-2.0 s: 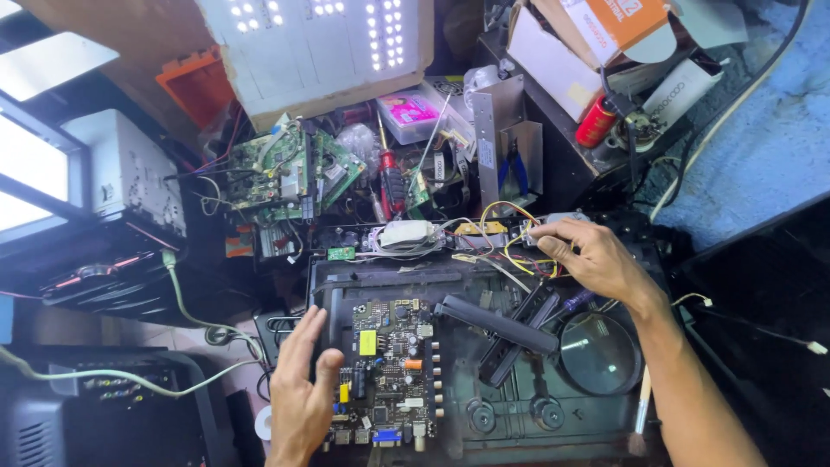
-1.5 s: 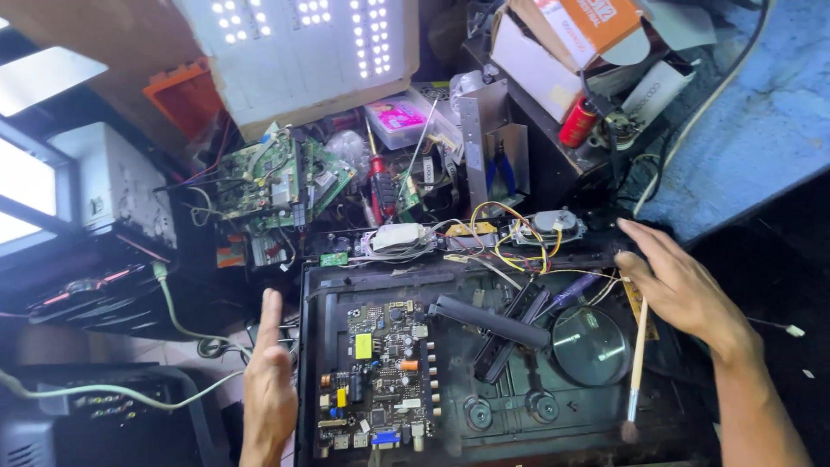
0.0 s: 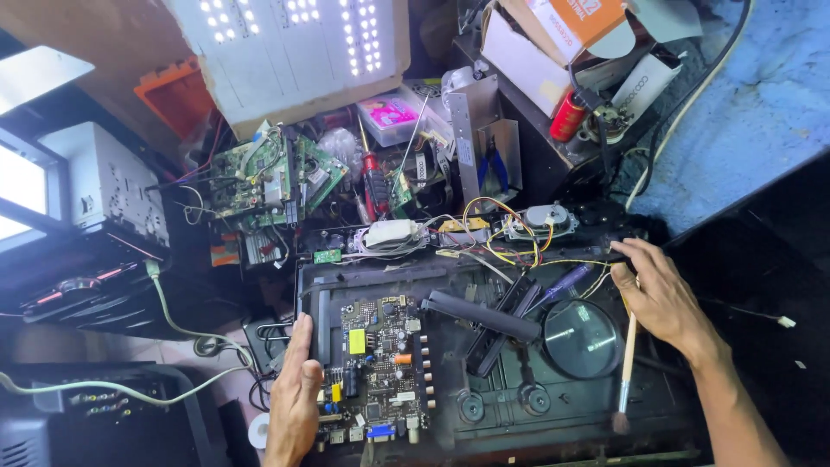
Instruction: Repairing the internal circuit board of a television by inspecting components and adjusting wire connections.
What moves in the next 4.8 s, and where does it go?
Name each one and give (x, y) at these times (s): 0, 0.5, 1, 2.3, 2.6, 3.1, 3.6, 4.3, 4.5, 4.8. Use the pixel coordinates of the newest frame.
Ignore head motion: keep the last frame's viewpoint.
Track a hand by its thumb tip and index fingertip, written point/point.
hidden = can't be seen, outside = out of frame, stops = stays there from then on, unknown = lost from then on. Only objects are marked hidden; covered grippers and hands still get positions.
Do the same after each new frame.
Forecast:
black plastic TV stand leg: (482, 317) (482, 317) (482, 317) (482, 317) (482, 317) (482, 317) (485, 314) (377, 255) (380, 256) (392, 263)
left hand: (313, 362)/(310, 323) (298, 362)/(312, 320) (297, 355)/(314, 321) (294, 346)/(293, 330) (294, 346)/(296, 328) (355, 330)/(340, 301) (463, 324)/(480, 292) (371, 263)/(384, 251) (374, 264)/(389, 259) (384, 266)/(393, 261)
right hand: (614, 269)/(617, 244) (616, 272)/(620, 253) (624, 269)/(623, 245) (660, 272)/(647, 281) (649, 267)/(646, 262) (540, 303)/(537, 267) (510, 290)/(489, 286) (471, 350)/(476, 316) (471, 351)/(479, 317) (475, 344)/(491, 322)

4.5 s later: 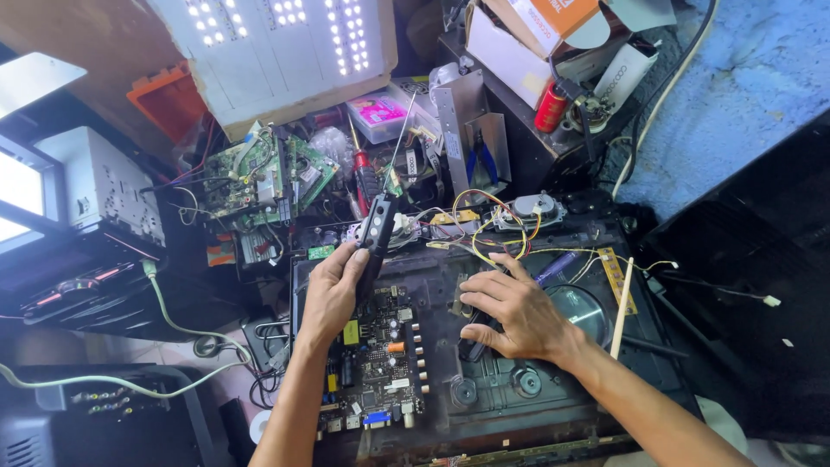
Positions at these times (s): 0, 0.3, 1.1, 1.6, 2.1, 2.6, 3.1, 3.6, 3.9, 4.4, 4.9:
black plastic TV stand leg: (371, 246) (382, 253) (394, 261) (395, 260) (397, 259) (396, 259) (397, 260) (397, 260) (398, 262) (431, 271) (450, 301)
left hand: (364, 253)/(379, 249) (374, 255)/(383, 250) (392, 267)/(390, 250) (391, 267)/(391, 251) (391, 265)/(391, 251) (389, 266)/(390, 250) (388, 266)/(390, 251) (387, 265)/(391, 251) (385, 268)/(392, 252) (423, 280)/(435, 259) (339, 309)/(324, 294)
right hand: (458, 334)/(467, 303) (462, 328)/(478, 307) (460, 347)/(468, 300) (461, 350)/(470, 297) (463, 350)/(477, 302) (466, 353)/(468, 300) (466, 347)/(478, 304) (465, 343)/(481, 308) (464, 346)/(473, 305) (463, 353)/(471, 301) (461, 347)/(456, 289)

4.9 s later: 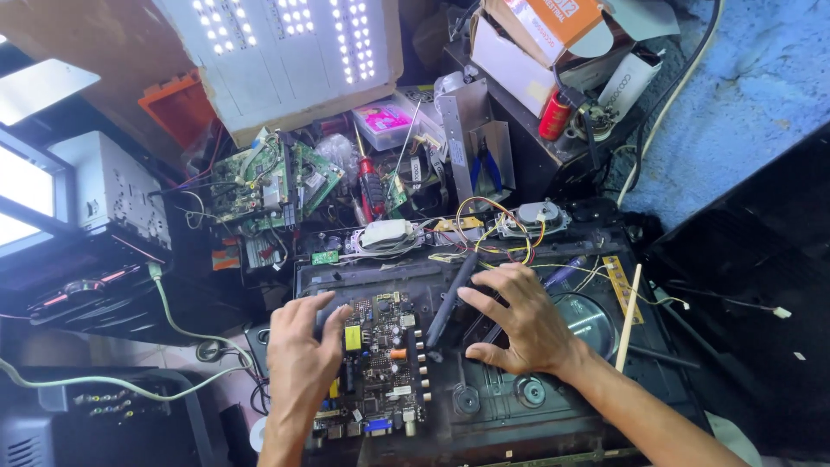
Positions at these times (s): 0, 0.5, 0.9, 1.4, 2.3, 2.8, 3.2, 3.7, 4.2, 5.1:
black TV circuit board with yellow transformer and blue VGA port: (371, 365) (371, 365) (371, 365) (374, 362) (463, 215) (483, 188) (480, 194) (482, 198) (481, 202) (490, 193)
left hand: (346, 312)/(331, 297) (354, 340)/(335, 320) (367, 346)/(350, 323) (369, 346)/(350, 329) (423, 232)/(409, 217) (445, 243)/(433, 205) (450, 243)/(450, 204) (450, 249)/(471, 218) (443, 247)/(464, 215) (423, 236)/(428, 204)
right hand: (467, 351)/(462, 293) (464, 353)/(467, 305) (465, 354)/(462, 300) (467, 352)/(464, 300) (501, 245)/(497, 235) (539, 202)/(533, 186) (531, 206)/(529, 186) (533, 204)/(530, 188) (533, 207)/(528, 190) (541, 200)/(536, 179)

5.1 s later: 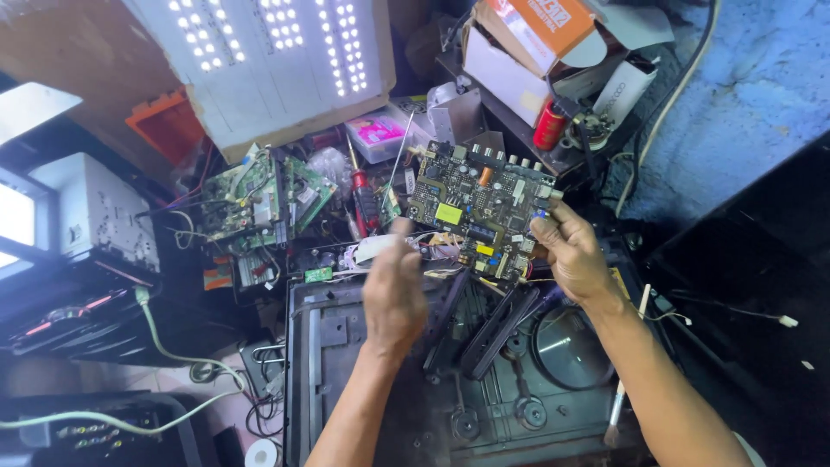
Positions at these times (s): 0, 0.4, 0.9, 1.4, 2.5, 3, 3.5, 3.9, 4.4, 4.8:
black TV circuit board with yellow transformer and blue VGA port: (479, 211) (465, 248) (471, 248) (472, 248) (462, 242) (463, 244) (465, 243) (464, 244) (458, 244) (455, 245)
left hand: (411, 259)/(414, 226) (413, 254)/(395, 227) (413, 250)/(401, 226) (416, 249)/(402, 225) (409, 249)/(415, 242) (405, 250)/(413, 239) (408, 250)/(415, 238) (409, 251)/(415, 238) (412, 252)/(403, 221) (406, 250)/(400, 228)
right hand: (530, 216)/(525, 195) (518, 222)/(502, 209) (516, 222)/(503, 212) (520, 223)/(506, 216) (531, 216)/(518, 218) (519, 218)/(508, 215) (519, 217)/(508, 214) (525, 215)/(511, 217) stops

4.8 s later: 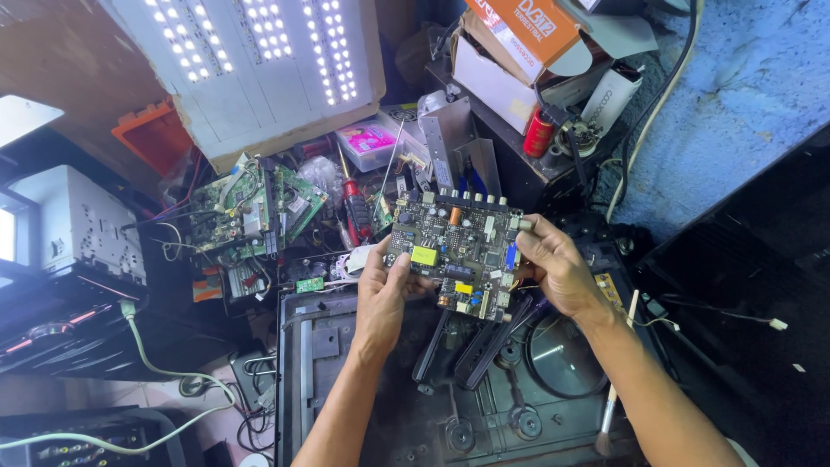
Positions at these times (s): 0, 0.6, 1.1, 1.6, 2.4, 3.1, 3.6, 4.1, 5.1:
black TV circuit board with yellow transformer and blue VGA port: (453, 252) (442, 257) (459, 217) (439, 211) stops
left hand: (403, 256)/(397, 234) (420, 268)/(381, 228) (420, 266)/(422, 254) (409, 259)/(411, 249) (407, 257)/(409, 242) stops
right hand: (520, 234)/(512, 228) (493, 276)/(485, 259) (491, 298)/(488, 258) (500, 257)/(491, 244) (500, 252)/(491, 246) (496, 257)/(492, 247) (496, 258)/(493, 251) stops

